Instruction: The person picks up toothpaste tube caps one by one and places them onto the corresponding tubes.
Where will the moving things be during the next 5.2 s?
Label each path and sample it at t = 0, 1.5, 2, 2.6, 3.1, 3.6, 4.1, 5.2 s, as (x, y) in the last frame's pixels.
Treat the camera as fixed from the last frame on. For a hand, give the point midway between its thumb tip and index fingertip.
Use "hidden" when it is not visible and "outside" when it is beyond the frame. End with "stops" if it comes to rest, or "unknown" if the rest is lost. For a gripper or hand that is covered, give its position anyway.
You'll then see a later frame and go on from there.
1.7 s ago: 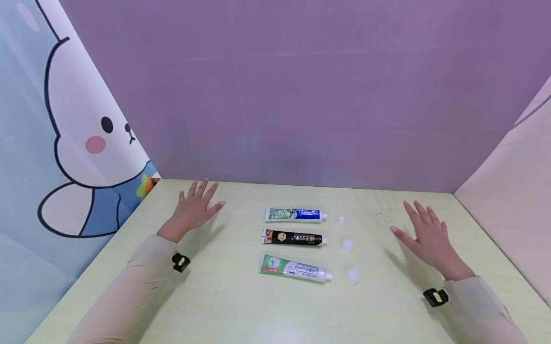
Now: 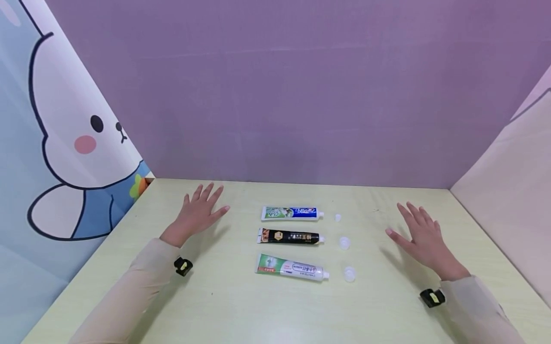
left hand: (222, 197) (238, 208) (245, 212) (254, 219) (261, 226) unknown
right hand: (393, 217) (381, 225) (373, 231) (368, 234) (362, 240) (356, 244) (351, 246) (344, 268)

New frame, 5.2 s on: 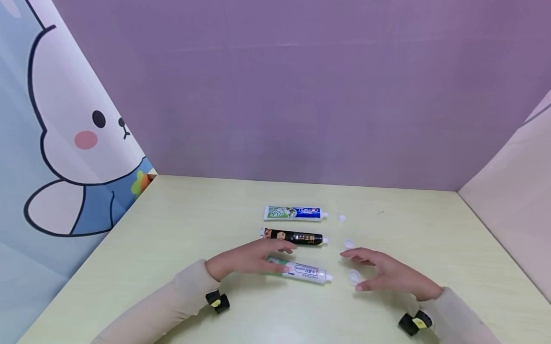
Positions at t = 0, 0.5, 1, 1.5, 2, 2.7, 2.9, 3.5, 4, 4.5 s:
green and white toothpaste tube: (295, 270) (295, 270) (295, 270) (295, 270) (295, 271) (295, 270) (294, 270) (293, 265) (292, 260) (292, 251)
white toothpaste cap: (354, 277) (354, 277) (354, 277) (354, 278) (354, 278) (354, 276) (353, 275) (354, 270) (352, 265) (351, 258)
left hand: (290, 260) (293, 266) (291, 270) (285, 272) (285, 272) (284, 273) (283, 272) (281, 269) (281, 265) (282, 255)
right hand: (348, 272) (350, 276) (350, 281) (351, 281) (351, 283) (350, 281) (350, 280) (352, 275) (349, 268) (349, 260)

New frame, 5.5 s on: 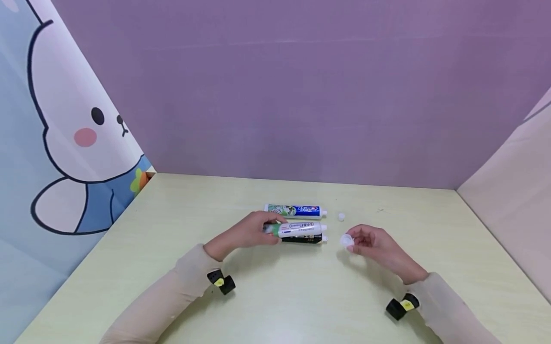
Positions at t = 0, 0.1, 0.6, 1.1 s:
green and white toothpaste tube: (292, 228) (293, 229) (298, 226) (303, 224)
white toothpaste cap: (347, 240) (347, 238) (346, 232) (345, 226)
left hand: (283, 234) (283, 234) (289, 229) (293, 229)
right hand: (346, 245) (346, 242) (344, 236) (342, 229)

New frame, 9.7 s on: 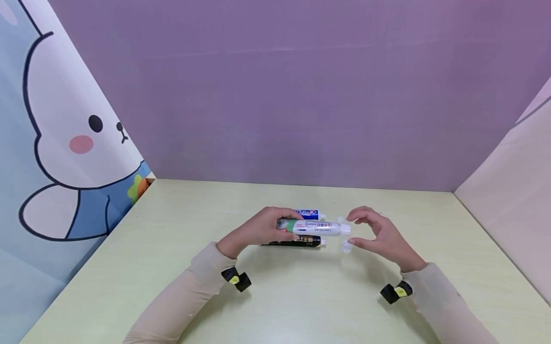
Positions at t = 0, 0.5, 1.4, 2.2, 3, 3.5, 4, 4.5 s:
green and white toothpaste tube: (311, 227) (310, 226) (306, 233) (307, 231) (305, 238) stops
white toothpaste cap: (345, 229) (346, 229) (342, 236) (341, 233) (342, 241) stops
left hand: (299, 231) (299, 230) (295, 236) (296, 234) (294, 241) stops
right hand: (348, 232) (346, 232) (342, 238) (342, 234) (343, 242) (344, 233) (335, 246) (337, 244)

